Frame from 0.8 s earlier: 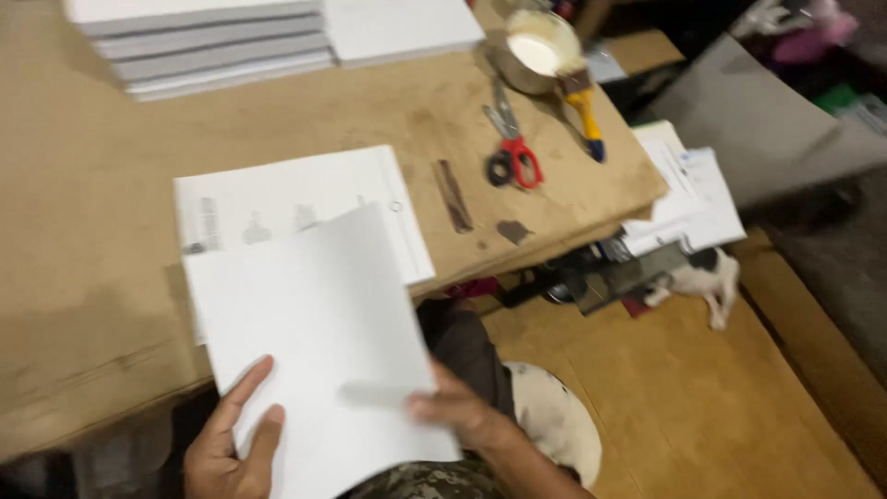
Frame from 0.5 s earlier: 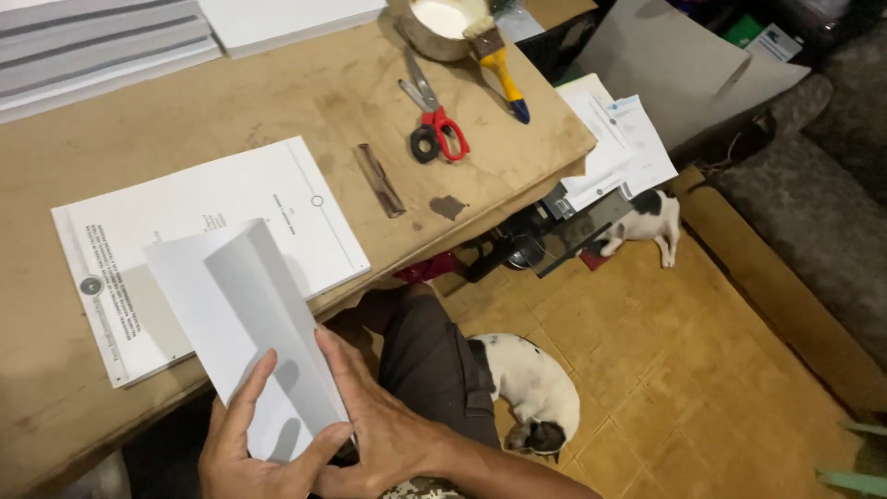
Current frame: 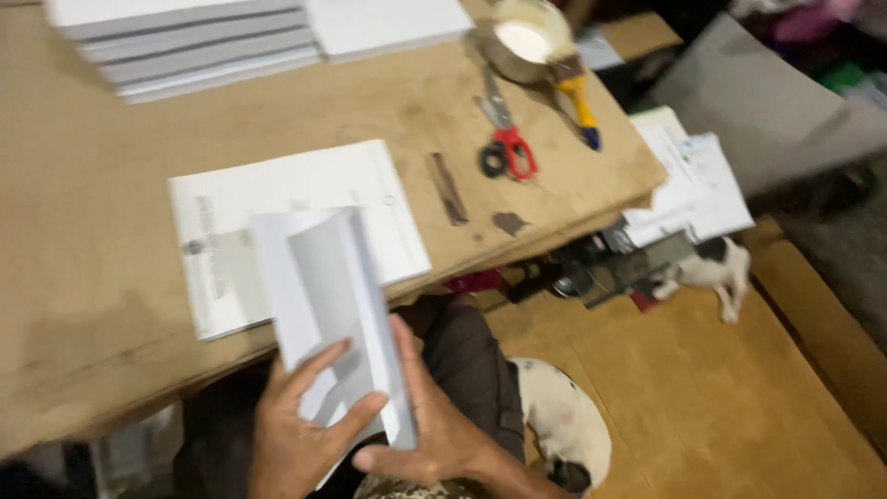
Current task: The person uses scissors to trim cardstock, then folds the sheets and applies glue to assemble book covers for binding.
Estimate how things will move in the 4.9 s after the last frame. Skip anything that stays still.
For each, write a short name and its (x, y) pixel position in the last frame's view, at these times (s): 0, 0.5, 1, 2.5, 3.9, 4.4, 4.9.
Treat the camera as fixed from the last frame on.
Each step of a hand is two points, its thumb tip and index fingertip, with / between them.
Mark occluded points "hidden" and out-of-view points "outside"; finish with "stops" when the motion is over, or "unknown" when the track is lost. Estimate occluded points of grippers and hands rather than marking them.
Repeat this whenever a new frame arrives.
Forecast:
folded white cardstock sheets: (333, 333) (350, 259) (294, 253) (461, 199) (322, 254) (322, 254) (405, 174)
printed document stack: (291, 197) (291, 197) (291, 197) (291, 197) (291, 197) (291, 197) (317, 249)
left hand: (376, 395)/(343, 347) (145, 310)/(156, 309) (39, 224)/(60, 240) (258, 250)/(209, 212) outside (295, 395)/(313, 372) (192, 251)/(184, 223)
right hand: (365, 460)/(400, 318) (494, 311)/(489, 293) (503, 306)/(491, 307) (548, 281)/(547, 268) unknown

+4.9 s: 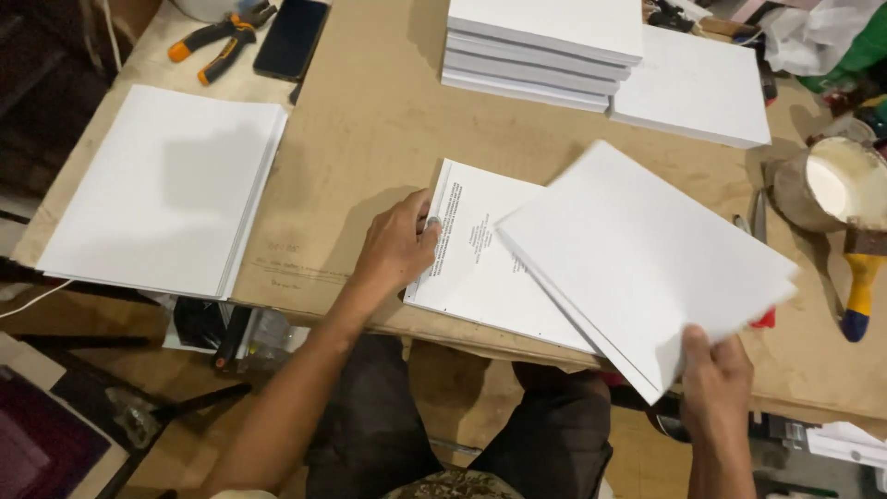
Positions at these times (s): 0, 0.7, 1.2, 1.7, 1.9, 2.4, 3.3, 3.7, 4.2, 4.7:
folded white cardstock sheets: (644, 263) (567, 264) (539, 265) (538, 268) (550, 273) (608, 266) (630, 259) stops
printed document stack: (485, 256) (469, 325) (460, 297) (453, 273) (450, 264) (493, 285) stops
flat brown strip: hidden hidden (669, 261) (709, 273) (721, 263) stops
left hand: (435, 226)/(437, 199) (416, 312)/(422, 277) (404, 322)/(415, 296) (429, 326)/(422, 291) (445, 323)/(439, 296) (404, 319)/(415, 290) (407, 315)/(418, 283) (425, 288)/(431, 260) (570, 72)/(587, 25) (563, 30)/(572, 31)
right hand: (696, 331)/(686, 334) (641, 293)/(649, 321) (663, 288)/(659, 270) (677, 309)/(673, 294) (641, 314)/(660, 298) (707, 309)/(714, 301) (730, 322)/(728, 310) stops

